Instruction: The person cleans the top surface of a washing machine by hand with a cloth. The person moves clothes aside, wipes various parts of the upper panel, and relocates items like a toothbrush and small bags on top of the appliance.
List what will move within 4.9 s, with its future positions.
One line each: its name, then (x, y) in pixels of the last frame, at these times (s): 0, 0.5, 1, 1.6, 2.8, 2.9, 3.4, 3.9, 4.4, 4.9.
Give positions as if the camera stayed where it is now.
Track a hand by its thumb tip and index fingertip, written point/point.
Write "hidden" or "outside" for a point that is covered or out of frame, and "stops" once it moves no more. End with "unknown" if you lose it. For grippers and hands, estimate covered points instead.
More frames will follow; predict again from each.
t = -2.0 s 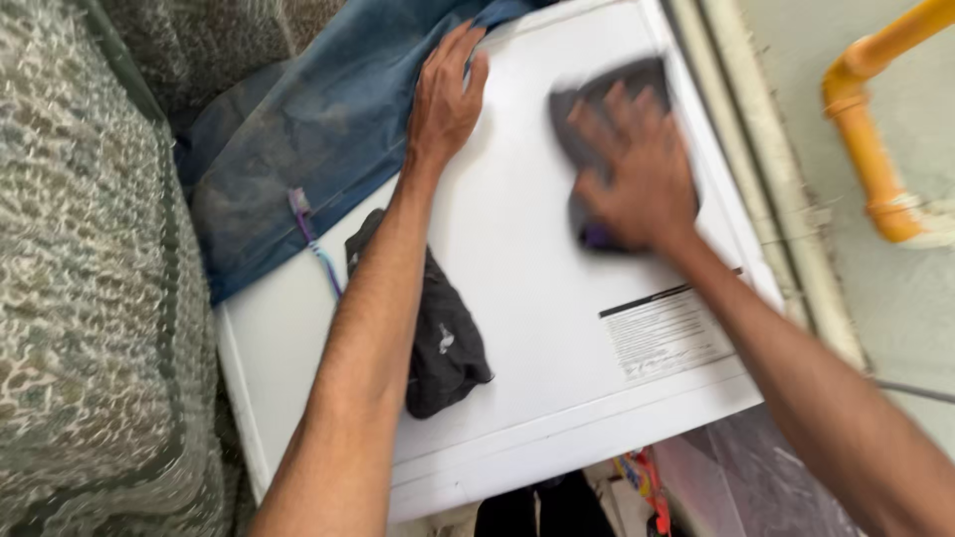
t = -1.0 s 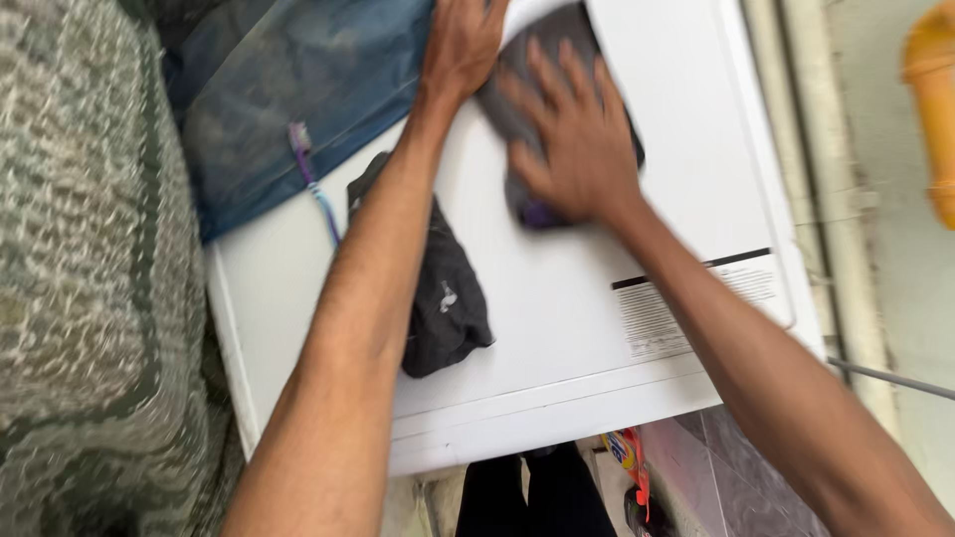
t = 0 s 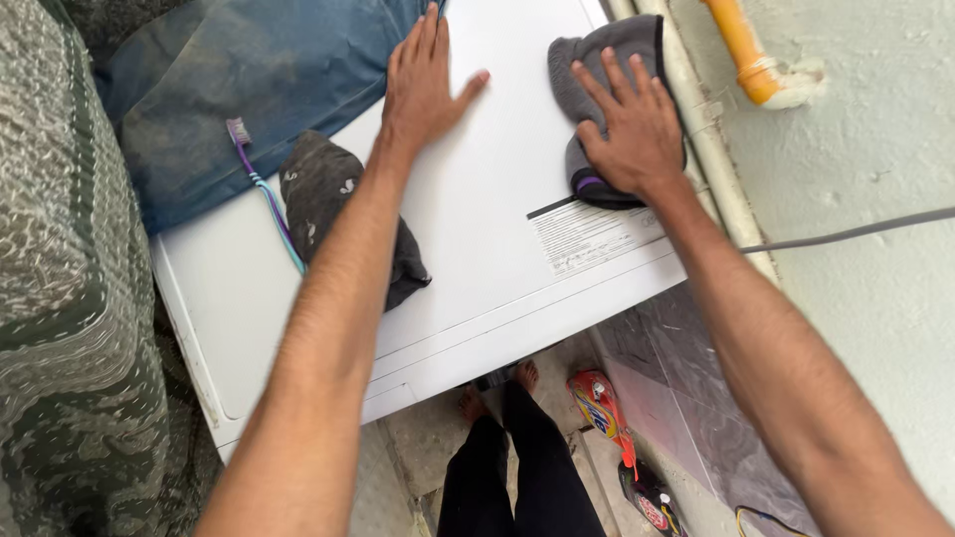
gray cleaning cloth with purple trim: (615, 110) (604, 227) (546, 274) (540, 249) (525, 90) (523, 88) (519, 81) (531, 67) (537, 75) (530, 77)
purple and teal toothbrush: (266, 191) (266, 191) (266, 191) (266, 191) (274, 193) (274, 197) (299, 116) (466, 141) (448, 139) (448, 139)
blue washing machine cover: (246, 97) (246, 97) (246, 97) (246, 97) (294, 14) (298, 16) outside outside outside outside
left hand: (482, 77)/(439, 22) (488, 81)/(446, 30) (487, 79)/(446, 32) (440, 88)/(431, 23) (255, 140)/(210, 94) (260, 148)/(214, 106) outside (436, 62)/(455, 41) (234, 59)/(218, 13) (232, 98)/(194, 52)
right hand: (584, 127)/(577, 64) (572, 254)/(565, 186) (515, 310)/(497, 245) (503, 283)/(491, 214) (486, 117)/(482, 52) (484, 113)/(482, 47) (480, 109)/(477, 40) (490, 90)/(493, 23) (497, 97)/(499, 31) (493, 99)/(493, 36)

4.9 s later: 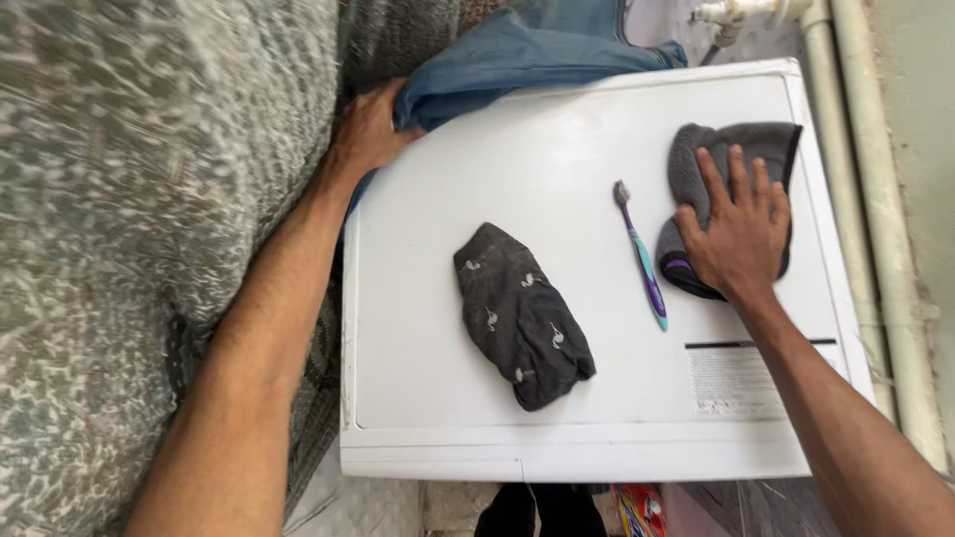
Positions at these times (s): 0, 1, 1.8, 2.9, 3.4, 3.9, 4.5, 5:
gray cleaning cloth with purple trim: (728, 206) (532, 143) (530, 134) (486, 131) (449, 258) (408, 323) (404, 339) (507, 183)
blue washing machine cover: (515, 60) (456, 69) (458, 65) (443, 76) hidden hidden (398, 110) (412, 104)
left hand: (421, 130)/(404, 82) (382, 95)/(376, 103) (379, 86)/(364, 99) (391, 103)/(380, 104) unknown
right hand: (680, 213)/(702, 154) (518, 130)/(520, 110) (474, 153)/(478, 93) (444, 172)/(421, 126) (440, 301)/(401, 276) (400, 352)/(348, 336) (379, 381)/(337, 339) (455, 207)/(458, 153)

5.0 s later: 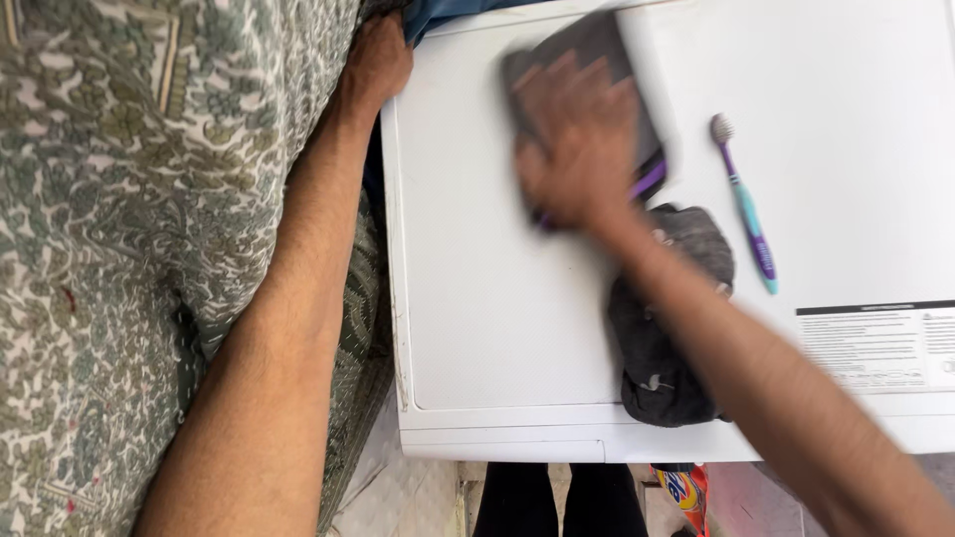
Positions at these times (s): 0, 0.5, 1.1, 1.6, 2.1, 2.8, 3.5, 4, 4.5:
gray cleaning cloth with purple trim: (585, 119) (618, 84) (493, 65) (682, 8) (746, 44) (677, 90) (575, 99) (559, 76) (855, 21)
blue washing machine cover: (445, 12) (458, 3) outside outside outside outside outside outside outside
left hand: (403, 37)/(397, 22) (404, 37)/(397, 22) outside/(395, 4) outside (399, 23)/outside (424, 48)/outside (423, 18)/(401, 16) (410, 24)/(396, 46) (435, 21)/(414, 67)
right hand: (517, 153)/(521, 80) (537, 110)/(552, 34) (438, 92)/(449, 17) outside (656, 67)/outside (614, 119)/(645, 33) (534, 154)/(520, 85) (507, 118)/(502, 42) (773, 31)/outside

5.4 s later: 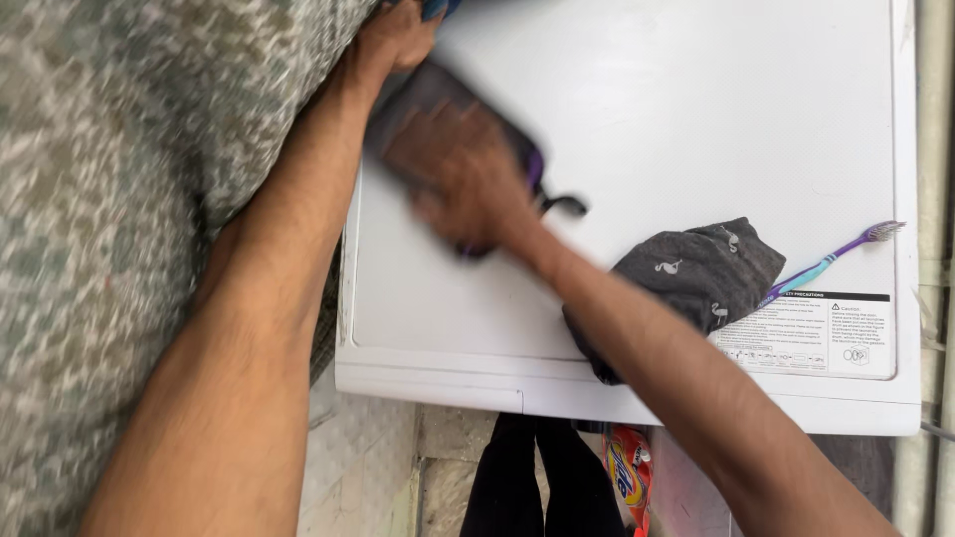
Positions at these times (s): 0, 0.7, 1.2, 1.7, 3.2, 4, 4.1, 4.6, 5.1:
gray cleaning cloth with purple trim: (455, 152) (455, 233) (566, 150) (584, 124) (421, 197) (461, 238) (503, 162) (479, 203) (611, 162)
right hand: (439, 208)/(414, 156) (411, 266)/(395, 205) (516, 153)/(537, 97) (684, 22)/outside outside outside outside outside outside

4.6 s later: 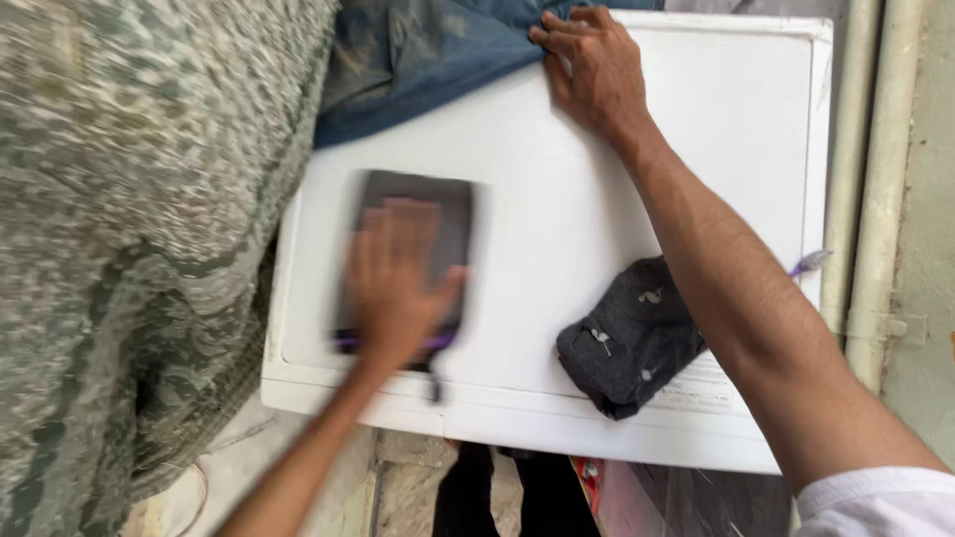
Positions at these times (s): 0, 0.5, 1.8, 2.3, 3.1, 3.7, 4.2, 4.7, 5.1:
gray cleaning cloth with purple trim: (406, 265) (533, 235) (505, 207) (542, 271) outside outside outside stops
dark sock with flamingo print: (631, 337) (631, 337) (631, 337) (631, 337) (631, 337) (631, 337) (744, 372) (767, 442) hidden
blue washing machine cover: (433, 54) (441, 37) outside (485, 18) outside (489, 10) (465, 6) (474, 11) outside
left hand: (468, 274)/(424, 208) (426, 107)/(403, 55) (423, 44)/(420, 28) (434, 71)/(421, 67) (413, 54)/(397, 43) (428, 66)/(405, 61) (421, 72)/(404, 63) (428, 75)/(410, 66) (426, 58)/(405, 53)
right hand: (548, 56)/(536, 34) (545, 46)/(532, 27) (451, 192)/(479, 116) (480, 293)/(548, 223) outside outside (632, 400)/(731, 316) (761, 452)/(807, 407) outside

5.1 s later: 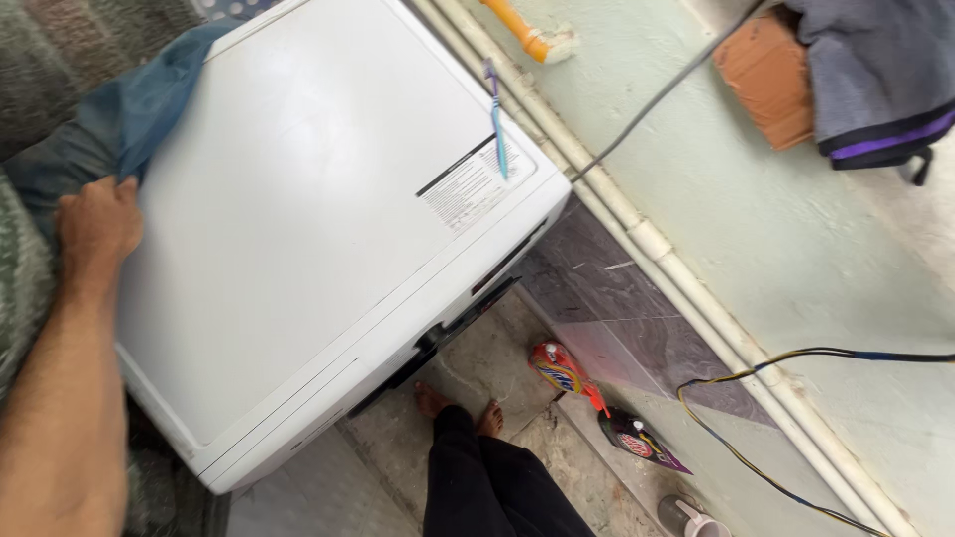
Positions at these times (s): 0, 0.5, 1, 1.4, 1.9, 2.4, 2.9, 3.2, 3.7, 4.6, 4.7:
blue washing machine cover: (127, 116) (156, 115) (161, 108) (160, 100) (183, 108) (142, 88) (181, 68) (216, 55) (225, 77) (246, 90) (249, 89)
left hand: (136, 179)/(124, 192) (157, 175)/(148, 182) (165, 171)/(161, 176) (162, 177)/(165, 186) (172, 182)/(172, 189) (95, 158)/(115, 171) (132, 164)/(122, 155) (173, 194)/(145, 167) (135, 260)/(66, 223) (115, 277)/(65, 234) (112, 279)/(69, 235)
right hand: (704, 102)/(714, 67) (652, 108)/(656, 70) (474, 74)/(469, 27) (307, 26)/(300, 22) (268, 43)/(261, 41) (223, 19)/(240, 21) outside outside outside outside outside

